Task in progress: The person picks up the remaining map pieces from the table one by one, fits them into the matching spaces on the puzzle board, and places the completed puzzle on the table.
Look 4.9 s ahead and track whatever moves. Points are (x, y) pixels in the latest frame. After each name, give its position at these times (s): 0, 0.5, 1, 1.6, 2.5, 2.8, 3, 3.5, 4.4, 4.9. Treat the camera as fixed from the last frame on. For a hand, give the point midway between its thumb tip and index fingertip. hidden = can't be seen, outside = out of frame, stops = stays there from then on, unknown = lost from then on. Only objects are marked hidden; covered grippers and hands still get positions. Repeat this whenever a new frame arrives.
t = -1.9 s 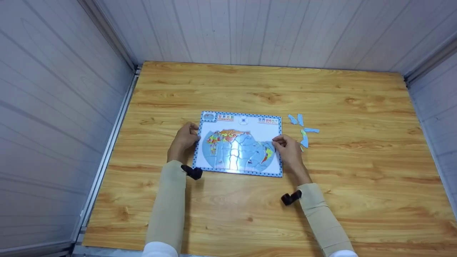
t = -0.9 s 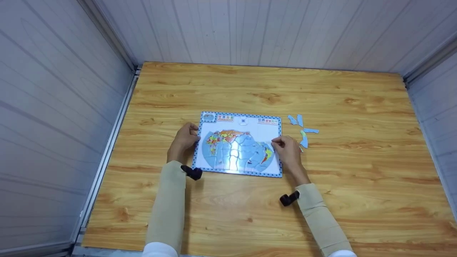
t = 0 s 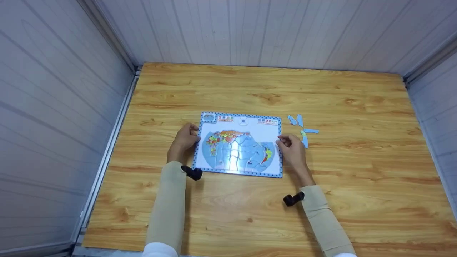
right hand: (276, 138) (280, 138) (286, 138) (291, 141) (291, 143) (292, 144) (292, 144) (292, 144) (290, 138) (285, 135)

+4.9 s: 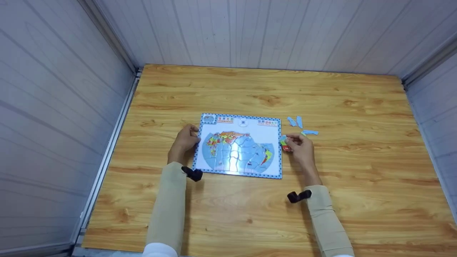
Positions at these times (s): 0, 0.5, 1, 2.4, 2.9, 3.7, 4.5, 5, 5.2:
green and red North America puzzle piece: (285, 144) (279, 142) (272, 140) (259, 137) (256, 136) stops
right hand: (285, 136) (279, 134) (271, 132) (257, 130) stops

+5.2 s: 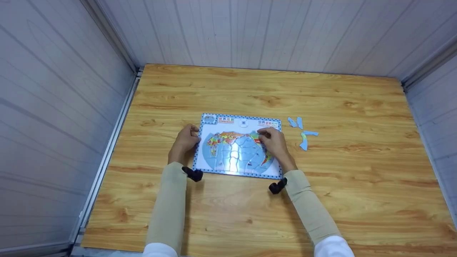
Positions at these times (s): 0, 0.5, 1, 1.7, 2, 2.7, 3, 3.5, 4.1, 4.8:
right hand: (256, 132) (261, 129) (266, 127) (271, 126) (274, 126) (284, 127) (290, 127) (300, 130) (304, 134) (304, 136)

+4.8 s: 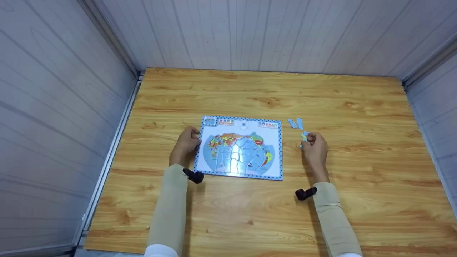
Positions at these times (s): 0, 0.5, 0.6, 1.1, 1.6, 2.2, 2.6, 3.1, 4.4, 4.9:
curved blue puzzle piece with pale green tip: (305, 139) (303, 139) (303, 139) (303, 142) (303, 143) (300, 141) (297, 140) (289, 137) (273, 135) (268, 136)
right hand: (304, 136) (304, 136) (304, 136) (303, 137) (302, 137) (300, 135) (296, 133) (289, 131) (271, 129) (266, 130)

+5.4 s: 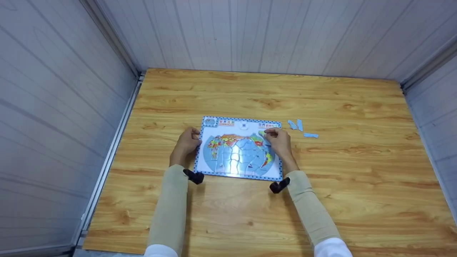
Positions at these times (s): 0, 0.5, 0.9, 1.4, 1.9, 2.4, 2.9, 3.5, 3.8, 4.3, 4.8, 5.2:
right hand: (263, 132) (262, 133) (261, 133) (261, 134) (261, 134) (261, 134) (263, 132) (269, 130) (274, 128) (282, 125) (290, 123) (294, 123)

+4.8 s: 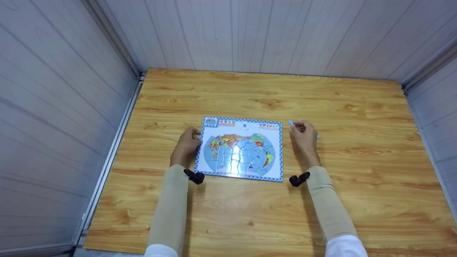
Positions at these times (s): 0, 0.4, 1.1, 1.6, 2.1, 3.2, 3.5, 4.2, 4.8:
small light blue puzzle piece: (300, 125) (300, 125) (300, 124) (300, 123) (299, 124) (298, 123) (296, 123) (290, 121) (282, 121)
right hand: (291, 124) (295, 123) (299, 125) (299, 124) (299, 125) (300, 122) (298, 121) (292, 120) (283, 119)

